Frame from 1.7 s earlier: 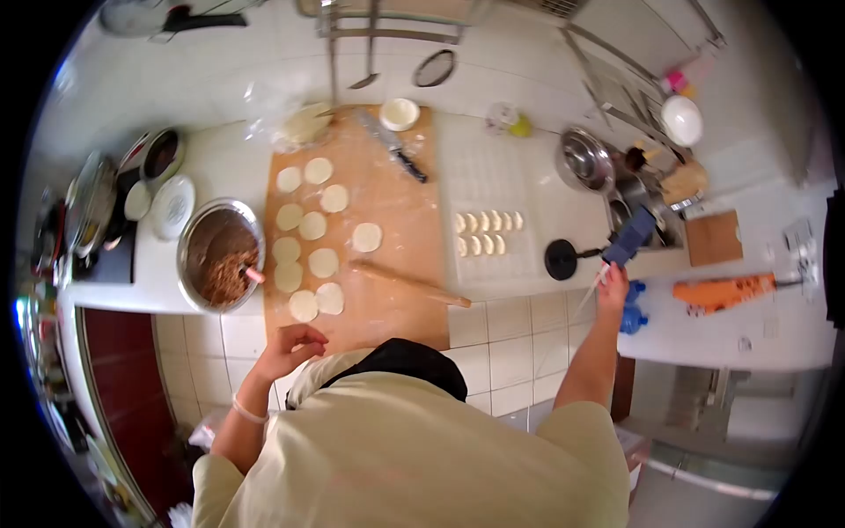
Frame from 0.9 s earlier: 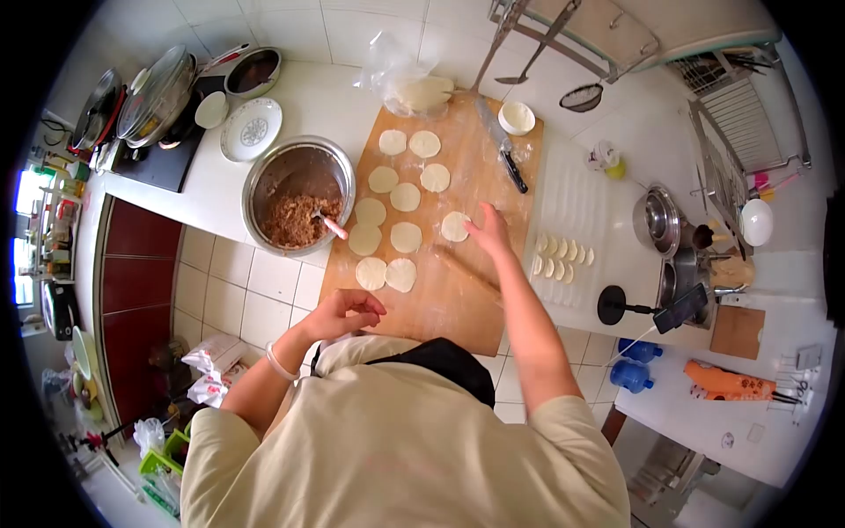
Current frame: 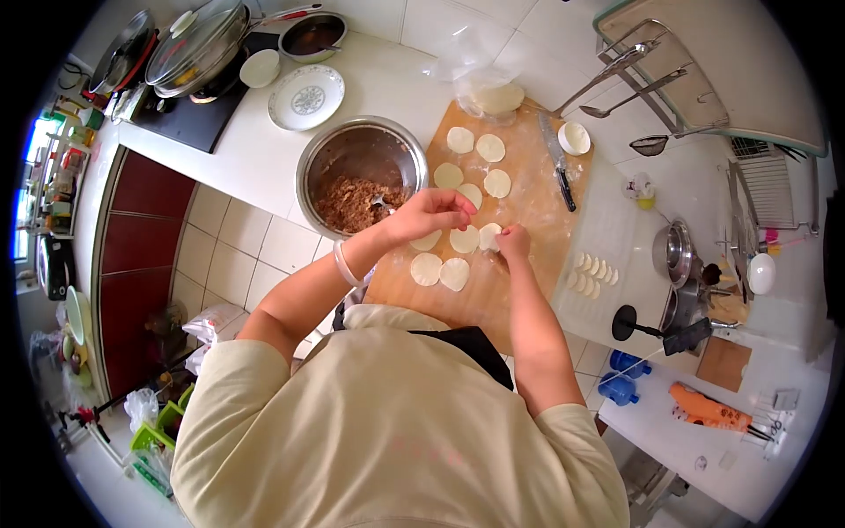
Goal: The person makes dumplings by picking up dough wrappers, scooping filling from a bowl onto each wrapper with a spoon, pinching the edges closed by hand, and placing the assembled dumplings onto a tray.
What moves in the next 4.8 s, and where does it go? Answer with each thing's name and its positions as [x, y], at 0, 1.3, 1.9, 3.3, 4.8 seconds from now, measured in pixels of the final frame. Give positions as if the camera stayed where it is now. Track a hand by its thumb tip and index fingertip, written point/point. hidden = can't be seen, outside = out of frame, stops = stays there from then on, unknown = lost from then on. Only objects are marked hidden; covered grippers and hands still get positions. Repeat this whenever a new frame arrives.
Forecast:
round dough wrapper: [490, 236] [317, 162] [300, 182] [302, 184] [349, 181]
metal spoon with pink handle: [384, 206] [397, 204] [383, 223] [387, 224] [385, 185]
left hand: [463, 221]/[472, 214] [317, 150]/[331, 145] [297, 171]/[313, 164] [291, 168]/[309, 161] [321, 163]/[357, 154]
right hand: [495, 234]/[504, 234] [397, 208]/[405, 204] [388, 219]/[393, 223] [399, 219]/[397, 218] [403, 211]/[398, 193]

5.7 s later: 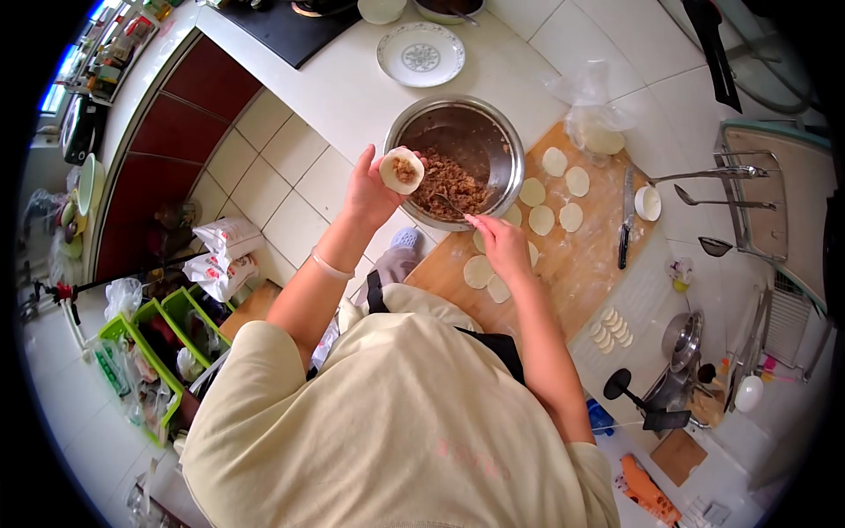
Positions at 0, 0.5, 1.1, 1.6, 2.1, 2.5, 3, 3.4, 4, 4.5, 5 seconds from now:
round dough wrapper: [401, 170] [392, 170] [456, 176] [461, 175] [453, 166] [437, 156] [446, 163] [442, 161] [469, 173] [543, 231] [580, 285]
metal spoon with pink handle: [463, 215] [449, 208] [482, 193] [494, 194] [483, 204] [492, 201] [480, 182] [469, 188] [467, 213] stops
left hand: [371, 145]/[411, 149] [363, 149]/[400, 149] [430, 144]/[465, 152] [434, 138]/[474, 150] [432, 133]/[467, 145] [412, 126]/[444, 131] [424, 129]/[455, 134] [421, 128]/[449, 134] [443, 132]/[490, 150] [544, 234]/[557, 217] [576, 303]/[600, 268]
right hand: [480, 221]/[476, 217] [481, 216]/[471, 219] [508, 216]/[506, 202] [521, 225]/[521, 207] [510, 236]/[507, 214] [513, 230]/[509, 212] [503, 209]/[501, 194] [495, 212]/[489, 199] [491, 216]/[504, 195] [548, 250]/[559, 251] [588, 296]/[595, 293]

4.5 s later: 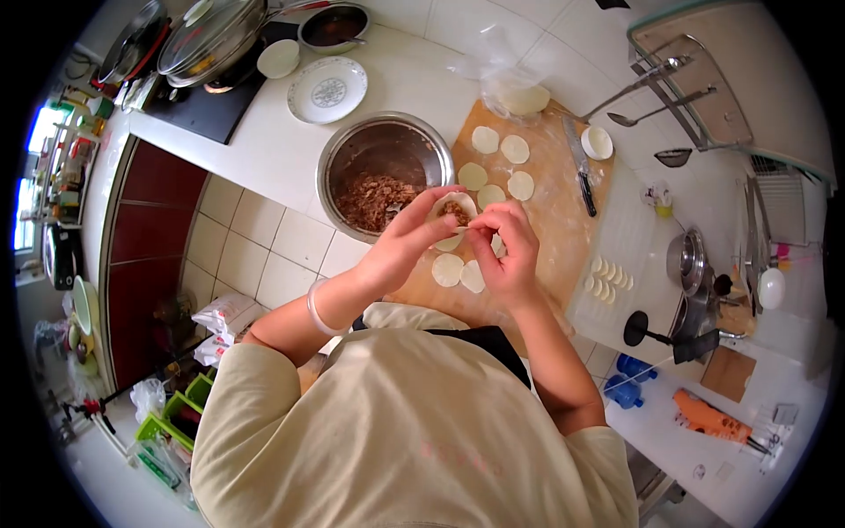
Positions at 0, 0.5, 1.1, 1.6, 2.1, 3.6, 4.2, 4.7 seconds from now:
round dough wrapper: [453, 213] [511, 250] [546, 260] [530, 250] [513, 239] [520, 233] [525, 237] [529, 240]
left hand: [450, 216]/[465, 194] [516, 268]/[528, 225] [540, 282]/[569, 235] [541, 271]/[558, 215] [522, 254]/[532, 182] [526, 245]/[539, 231] [531, 211]/[553, 199] [534, 215]/[561, 224]
right hand: [468, 228]/[478, 225] [526, 257]/[530, 252] [553, 274]/[561, 271] [543, 263]/[554, 264] [516, 245]/[530, 231] [535, 234]/[516, 204] [541, 206]/[500, 210] [559, 205]/[513, 213]

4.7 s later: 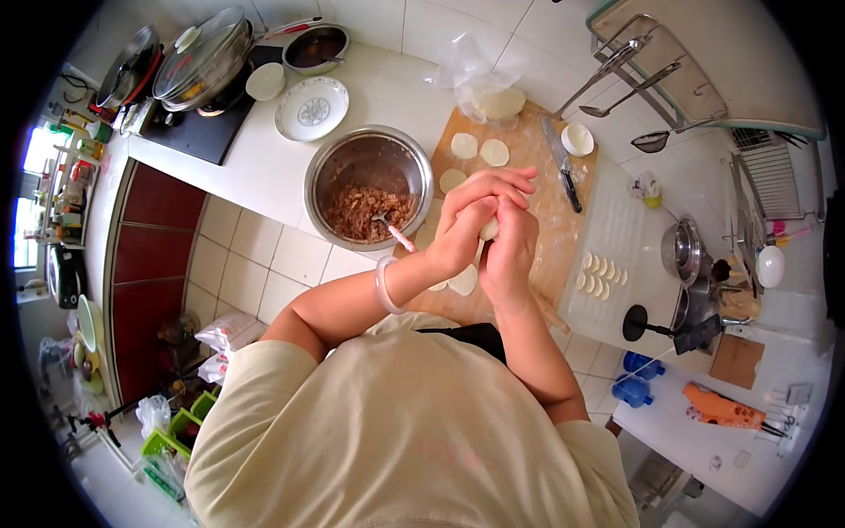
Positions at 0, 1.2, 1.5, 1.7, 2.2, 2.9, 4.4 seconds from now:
round dough wrapper: [488, 227] [556, 218] [550, 225] [537, 217] [526, 209] [525, 210] [583, 171]
left hand: [491, 202]/[518, 208] [530, 207]/[537, 193] [531, 224]/[536, 214] [521, 222]/[523, 211] [510, 221]/[511, 209] [504, 215]/[504, 202] [464, 232]/[464, 226]
right hand: [514, 190]/[472, 203] [598, 214]/[540, 203] [535, 225]/[541, 178] [523, 226]/[565, 184] [540, 216]/[548, 210] [539, 215]/[555, 199] [589, 166]/[589, 167]

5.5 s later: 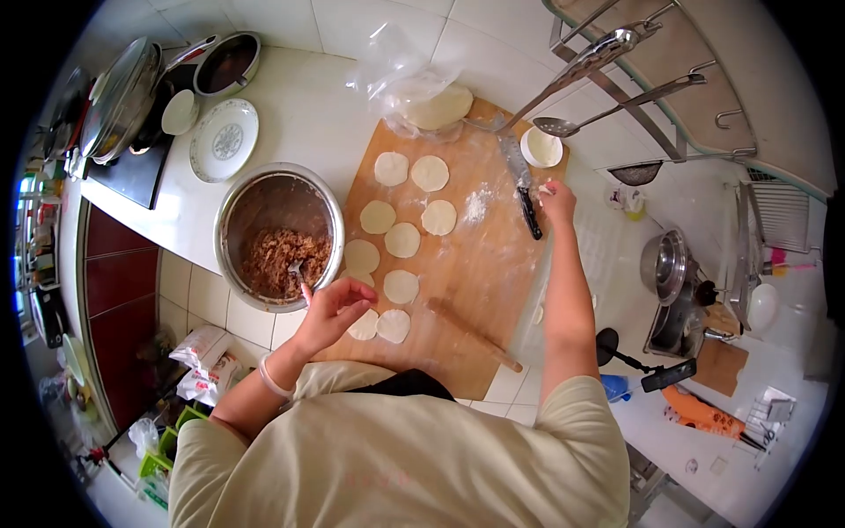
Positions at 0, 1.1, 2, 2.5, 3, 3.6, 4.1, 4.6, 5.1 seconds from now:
round dough wrapper: [545, 189] [561, 329] hidden hidden hidden hidden hidden hidden hidden
round dough wrapper: [400, 286] [400, 286] [400, 286] [398, 290] [287, 308] [198, 242] [195, 252] [195, 255] [245, 248]
metal spoon with pink handle: [304, 285] [304, 285] [304, 285] [304, 285] [290, 278] [273, 269] [258, 274] [256, 276] [252, 279]
left hand: [367, 304]/[370, 297] [498, 330]/[490, 330] [415, 376]/[420, 359] [372, 381]/[381, 365] [277, 293]/[303, 282] [184, 237]/[202, 221] [181, 248]/[196, 232] [181, 252]/[195, 233] [219, 238]/[242, 222]
right hand: [537, 192]/[543, 187] [566, 331]/[567, 324] [534, 299]/[540, 296] [397, 285]/[405, 279] [294, 297]/[296, 288] [271, 275]/[283, 275] [259, 277]/[265, 275] [274, 282]/[270, 285] [277, 301]/[270, 282]

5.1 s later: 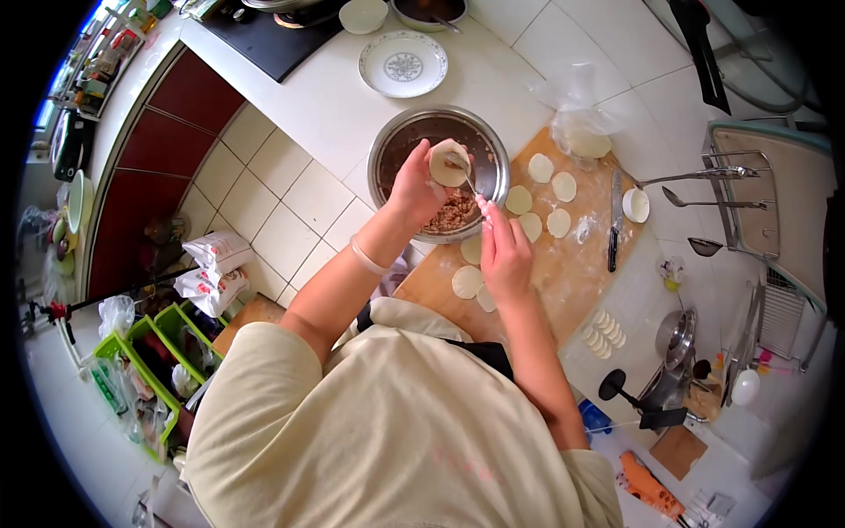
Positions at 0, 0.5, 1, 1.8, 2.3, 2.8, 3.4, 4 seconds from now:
round dough wrapper: [449, 164] [469, 160] [473, 166] [436, 172] [480, 205] [487, 236] [500, 246] [501, 248]
metal spoon with pink handle: [474, 191] [492, 199] [505, 199] [451, 200] stops
left hand: [424, 141]/[456, 141] [441, 134]/[478, 138] [446, 135]/[485, 141] [409, 146]/[448, 147] [463, 182]/[493, 184] [499, 244]/[508, 214] [493, 256]/[506, 231] [494, 256]/[505, 235]
right hand: [486, 221]/[488, 203] [510, 233]/[510, 214] [522, 229]/[521, 212] [473, 211]/[473, 193] [494, 227]/[500, 220] [507, 233]/[518, 224] [522, 252]/[532, 243] [524, 256]/[535, 252]

